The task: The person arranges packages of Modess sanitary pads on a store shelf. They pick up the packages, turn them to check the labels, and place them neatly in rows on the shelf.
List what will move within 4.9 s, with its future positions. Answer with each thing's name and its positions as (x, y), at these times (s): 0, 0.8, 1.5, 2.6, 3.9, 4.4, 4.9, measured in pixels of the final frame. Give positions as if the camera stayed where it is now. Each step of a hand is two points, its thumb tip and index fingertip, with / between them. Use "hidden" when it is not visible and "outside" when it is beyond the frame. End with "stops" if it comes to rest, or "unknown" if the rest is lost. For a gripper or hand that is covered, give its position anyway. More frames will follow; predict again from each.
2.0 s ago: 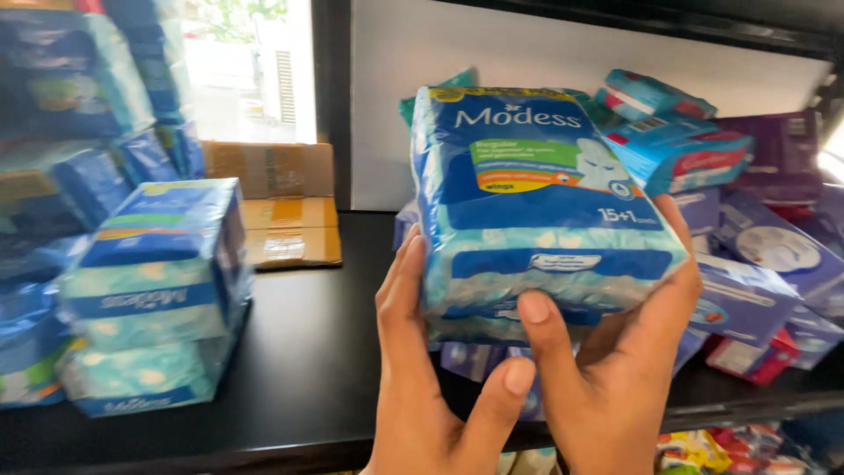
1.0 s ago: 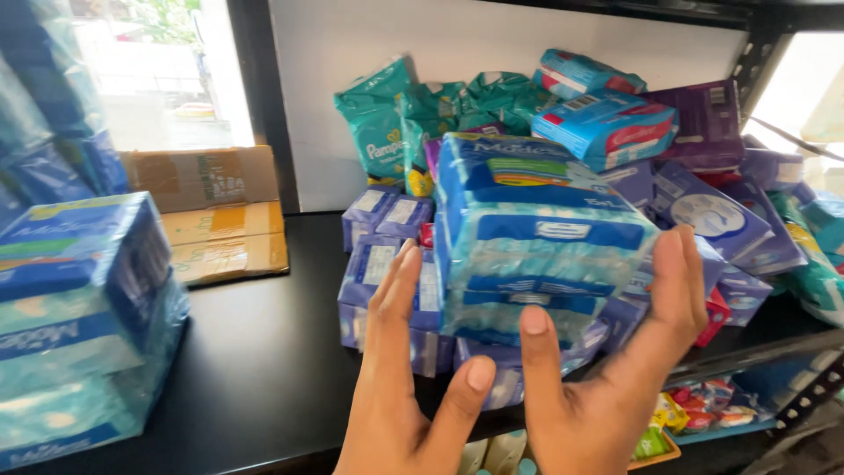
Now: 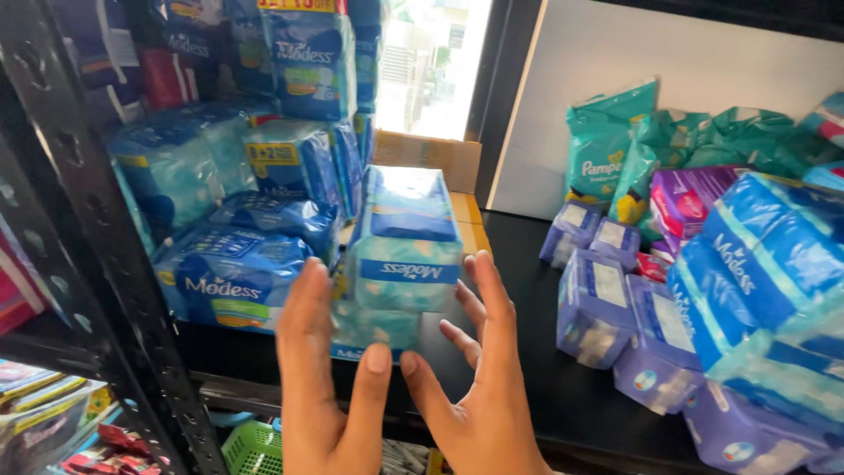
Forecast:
Modess 8+2 pad pack: (406, 237) (415, 230) (525, 266) (513, 263) (465, 298) (497, 237) (494, 238)
Modess 8+2 pad pack: (376, 330) (397, 324) (493, 356) hidden (531, 272) (517, 291) (504, 310)
left hand: (376, 347)/(314, 278) (327, 301)/(339, 250) (447, 299)/(462, 255) (462, 338)/(457, 258) (440, 312)/(425, 268) (457, 276)/(446, 237) (454, 219)/(473, 223)
right hand: (407, 362)/(485, 260) (405, 322)/(493, 246) (525, 335)/(586, 279) (515, 368)/(536, 330) (508, 389)/(521, 321) (526, 350)/(564, 261) (507, 319)/(573, 228)

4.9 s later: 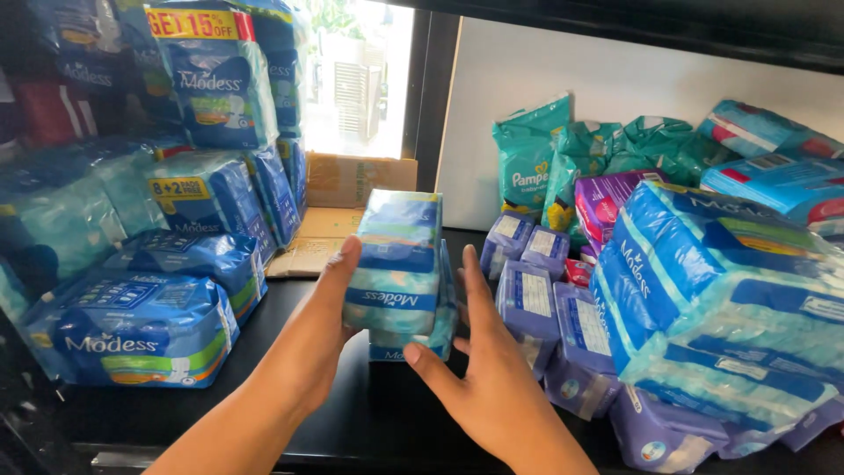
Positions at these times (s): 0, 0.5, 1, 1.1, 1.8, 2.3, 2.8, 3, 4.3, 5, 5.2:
Modess 15+1 pad pack: (732, 264) (732, 264) (732, 264) (732, 264) (732, 264) (732, 264) (745, 265) (748, 260) outside (565, 341) (442, 264)
Modess 8+2 pad pack: (396, 261) (439, 254) (620, 239) (637, 238) (703, 232) (455, 223) stops
Modess 8+2 pad pack: (411, 336) (434, 340) (577, 340) (582, 335) hidden hidden hidden hidden hidden hidden hidden
left hand: (348, 246)/(380, 245) (388, 255)/(417, 239) (541, 239)/(555, 213) (554, 240)/(564, 217) (589, 251)/(579, 220) (842, 400)/outside (834, 378)/outside outside outside (482, 339)/(476, 214) (326, 231)/(349, 176)
right hand: (407, 348)/(474, 245) (419, 346)/(495, 249) (559, 329)/(641, 255) (562, 333)/(632, 272) (602, 410)/(695, 343) outside outside outside outside (682, 460)/(767, 321) (453, 306)/(534, 202)

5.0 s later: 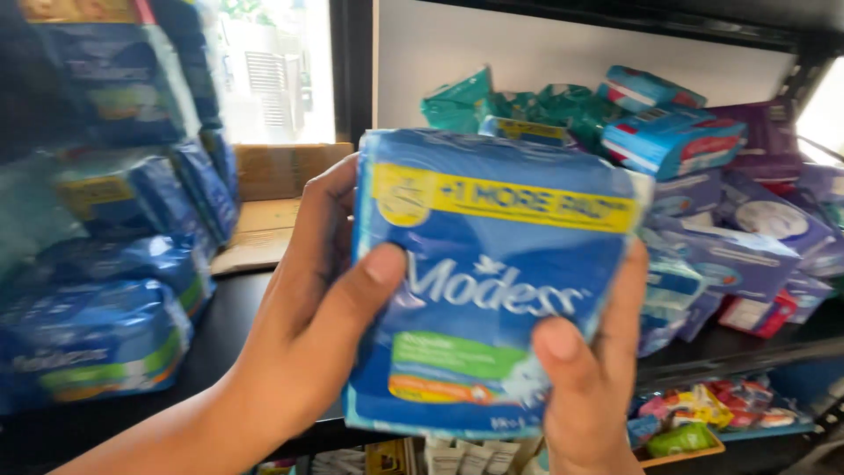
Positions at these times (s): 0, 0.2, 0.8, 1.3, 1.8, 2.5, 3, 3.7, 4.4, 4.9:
Modess 15+1 pad pack: (491, 284) (358, 236) (309, 262) (314, 271) (320, 256) (320, 222) (261, 165) (285, 169) stops
blue Modess pack with green stripe: (90, 340) (90, 340) (90, 340) (90, 340) (90, 340) (90, 340) (114, 385) (121, 376) stops
left hand: (398, 258)/(387, 166) (249, 201)/(265, 151) (223, 200)/(267, 196) (246, 209)/(298, 207) (235, 194)/(256, 214) (255, 201)/(239, 199) (251, 196)/(199, 170) (274, 206)/(250, 187) (271, 213)/(251, 197) (277, 208)/(259, 195)
right hand: (560, 324)/(620, 224) (376, 247)/(439, 154) (280, 196)/(307, 176) (310, 194)/(316, 183) (284, 227)/(326, 180) (305, 242)/(337, 199) (255, 164)/(292, 149) (276, 166)/(304, 158) (277, 193)/(316, 154) (278, 189)/(314, 156)

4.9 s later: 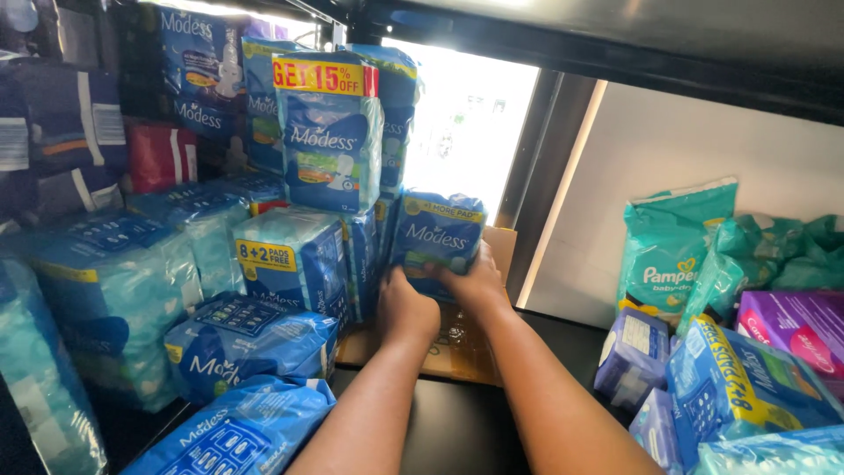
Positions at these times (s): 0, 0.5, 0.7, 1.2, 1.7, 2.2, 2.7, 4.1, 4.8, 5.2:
Modess 8+2 pad pack: (778, 459) (778, 459) (778, 459) (778, 459) hidden hidden outside outside stops
blue Modess pack with green stripe: (235, 433) (235, 433) (235, 433) (235, 433) (235, 433) (235, 433) (235, 433) (235, 433) (279, 408) (295, 410)
left hand: (417, 287)/(403, 265) (437, 282)/(430, 259) (462, 285)/(449, 260) (492, 339)/(477, 312) unknown
right hand: (426, 268)/(470, 235) (436, 281)/(464, 256) (455, 293)/(454, 283) (431, 375)/(445, 327) outside/(448, 410) outside outside outside outside/(277, 448) outside/(277, 437)

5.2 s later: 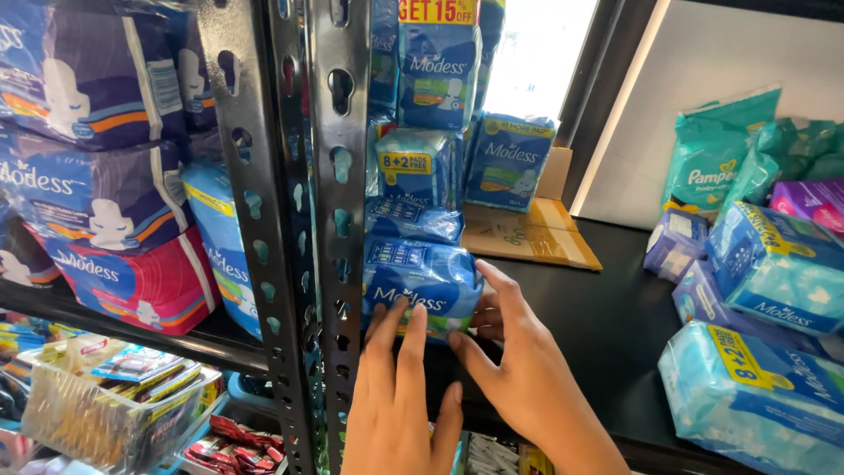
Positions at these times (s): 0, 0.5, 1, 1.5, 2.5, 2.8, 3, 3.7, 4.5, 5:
blue Modess pack with green stripe: (422, 286) (422, 283) (411, 308) stops
left hand: (452, 388)/(416, 311) (458, 391)/(426, 307) (577, 432)/(584, 384) outside outside outside outside outside outside outside
right hand: (454, 338)/(477, 255) (455, 340)/(483, 253) (599, 391)/(611, 344) outside outside outside outside outside outside outside

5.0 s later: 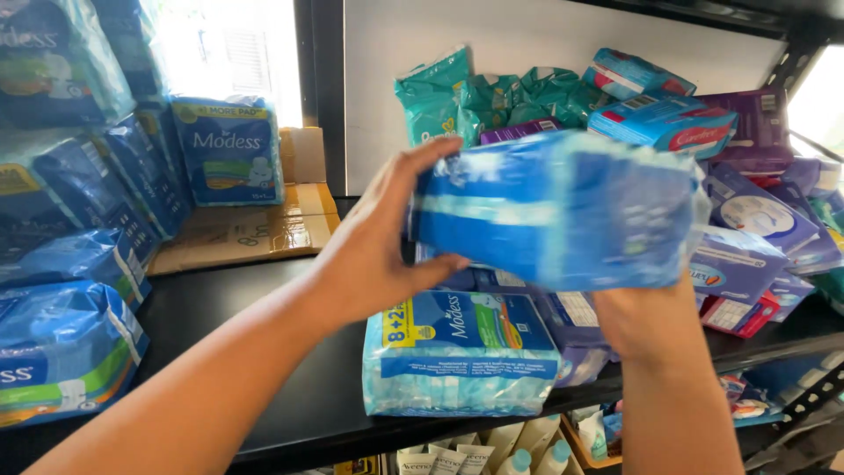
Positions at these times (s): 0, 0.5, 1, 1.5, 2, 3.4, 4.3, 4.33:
Modess 15+1 pad pack: (554, 211) (596, 221) (533, 152) (522, 170) (478, 177) (454, 230) (366, 147) (358, 146)
left hand: (458, 266)/(458, 141) (490, 330)/(468, 200) (397, 182)/(382, 134) (378, 174)/(396, 165) (371, 163)/(420, 171) (386, 170)/(363, 162) (292, 124)/(238, 55) (281, 123)/(230, 58)
right hand: (554, 251)/(606, 175) (593, 212)/(561, 191) (565, 197)/(548, 153) (544, 176)/(576, 127) (492, 175)/(491, 142) (448, 255)/(509, 158) (354, 158)/(377, 73) (348, 157)/(370, 77)

